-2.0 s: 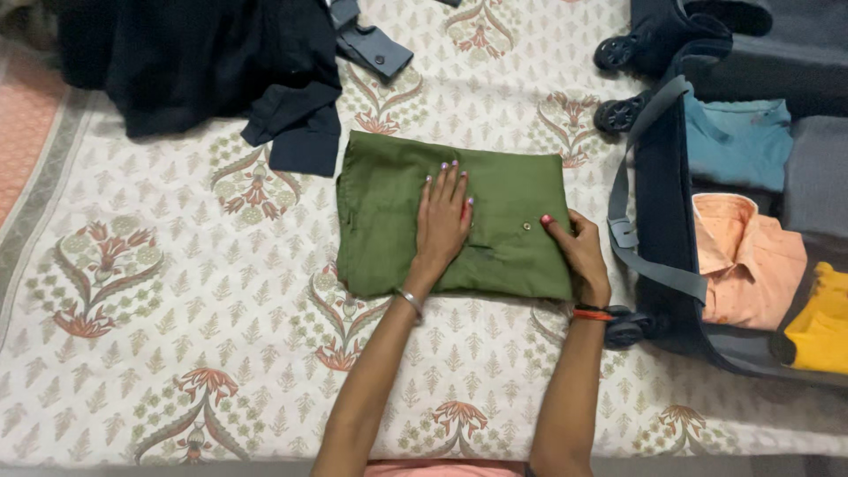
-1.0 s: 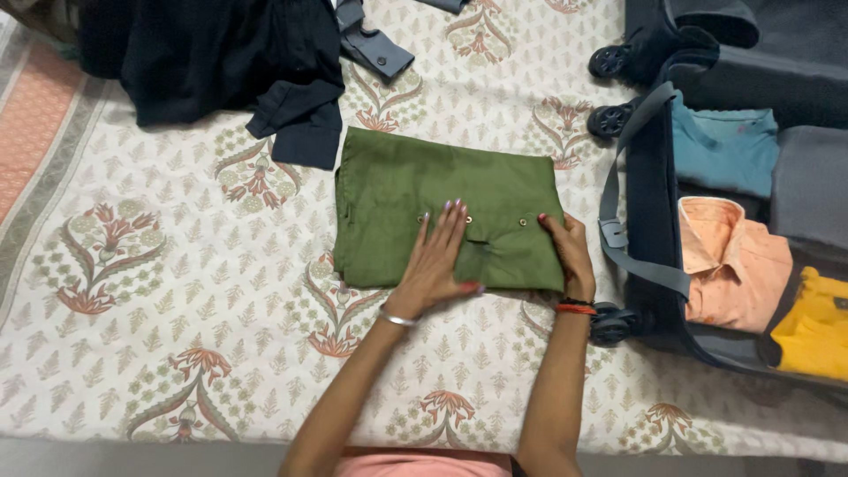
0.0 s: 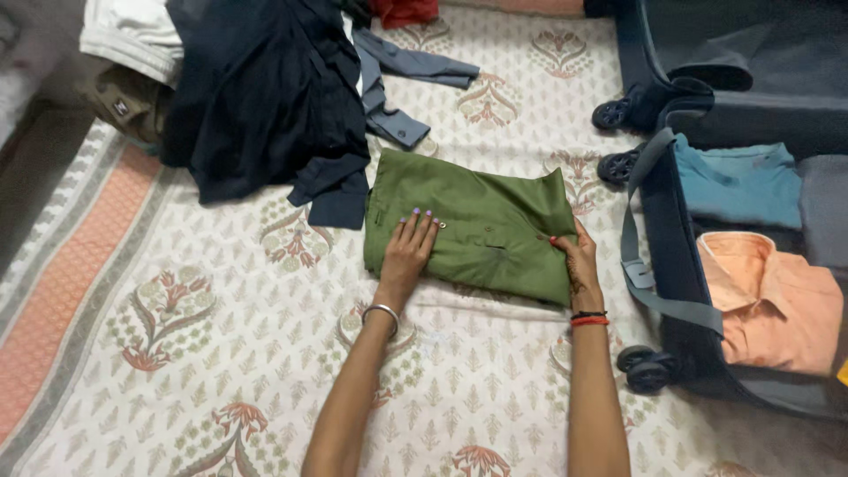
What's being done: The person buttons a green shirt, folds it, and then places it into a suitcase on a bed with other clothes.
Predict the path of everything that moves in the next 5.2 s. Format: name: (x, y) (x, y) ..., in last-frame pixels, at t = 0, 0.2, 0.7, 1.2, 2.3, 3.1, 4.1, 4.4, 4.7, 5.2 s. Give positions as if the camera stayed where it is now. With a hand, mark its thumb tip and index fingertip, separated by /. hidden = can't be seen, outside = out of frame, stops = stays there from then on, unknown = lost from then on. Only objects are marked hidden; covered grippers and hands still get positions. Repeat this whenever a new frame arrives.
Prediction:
green button-up shirt: (470, 231) (468, 226) (466, 214) (465, 213) (461, 205) (460, 202) (490, 209) (492, 208) (457, 208) (429, 213)
left hand: (422, 247)/(435, 221) (419, 246)/(433, 217) (489, 234)/(487, 180) (478, 203)/(469, 174) (476, 195)/(468, 166) (475, 195)/(466, 166) (504, 208)/(492, 181) (501, 206)/(494, 177) (463, 177)/(481, 170) (412, 207)/(416, 202)
right hand: (553, 243)/(558, 214) (551, 230)/(556, 203) (550, 213)/(550, 197) (549, 211)/(545, 199) (549, 207)/(547, 192) (544, 205)/(544, 189) (575, 203)/(577, 183) (575, 193)/(584, 172) (483, 183)/(501, 160) (453, 236)/(450, 208)

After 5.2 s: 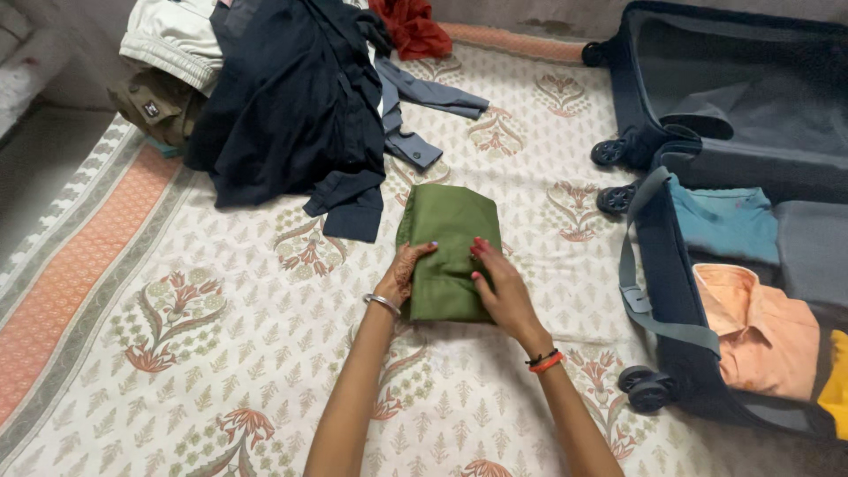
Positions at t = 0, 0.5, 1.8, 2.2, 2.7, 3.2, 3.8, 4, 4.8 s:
green button-up shirt: (450, 252) (459, 252) (456, 254) (450, 253) (455, 254) (472, 210) (448, 282) stops
left hand: (434, 245)/(436, 242) (426, 239)/(410, 224) (446, 229)/(439, 202) (452, 245)/(438, 217) (460, 263)/(444, 232) (396, 211)/(427, 200) (413, 308)/(385, 272) (414, 309)/(390, 296) (382, 287)/(378, 288)
right hand: (475, 274)/(474, 247) (440, 257)/(454, 222) (460, 241)/(467, 212) (501, 242)/(521, 234) (475, 249)/(481, 240) (484, 252)/(477, 227) (517, 317)/(516, 297) (528, 317)/(533, 308) (520, 306)/(523, 299)

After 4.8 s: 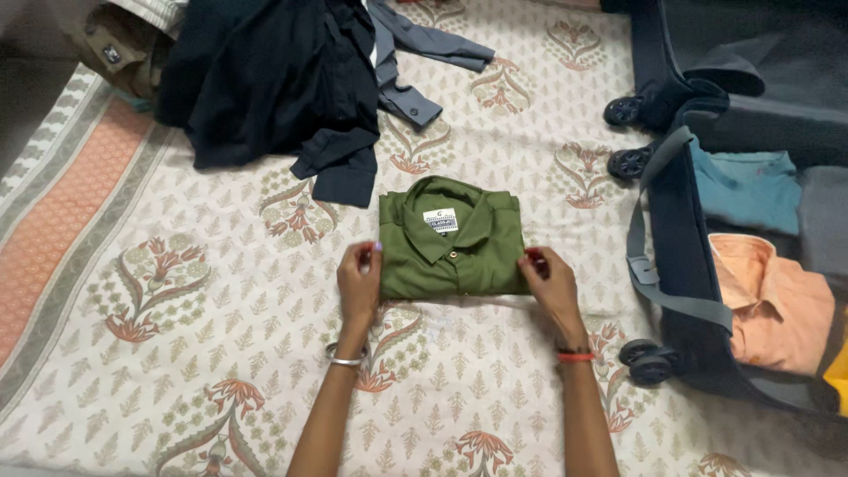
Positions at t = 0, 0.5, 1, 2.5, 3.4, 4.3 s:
green button-up shirt: (450, 241) (447, 242) (450, 250) (788, 280) (807, 284) (777, 285)
left hand: (378, 246)/(374, 247) (371, 222)/(369, 224) (379, 228)/(363, 222) (699, 245)/(697, 224) (797, 289)/(740, 231) (734, 309)/(704, 263)
right hand: (522, 263)/(526, 255) (523, 227)/(525, 234) (525, 235)/(529, 241) outside outside (750, 313)/(796, 256)

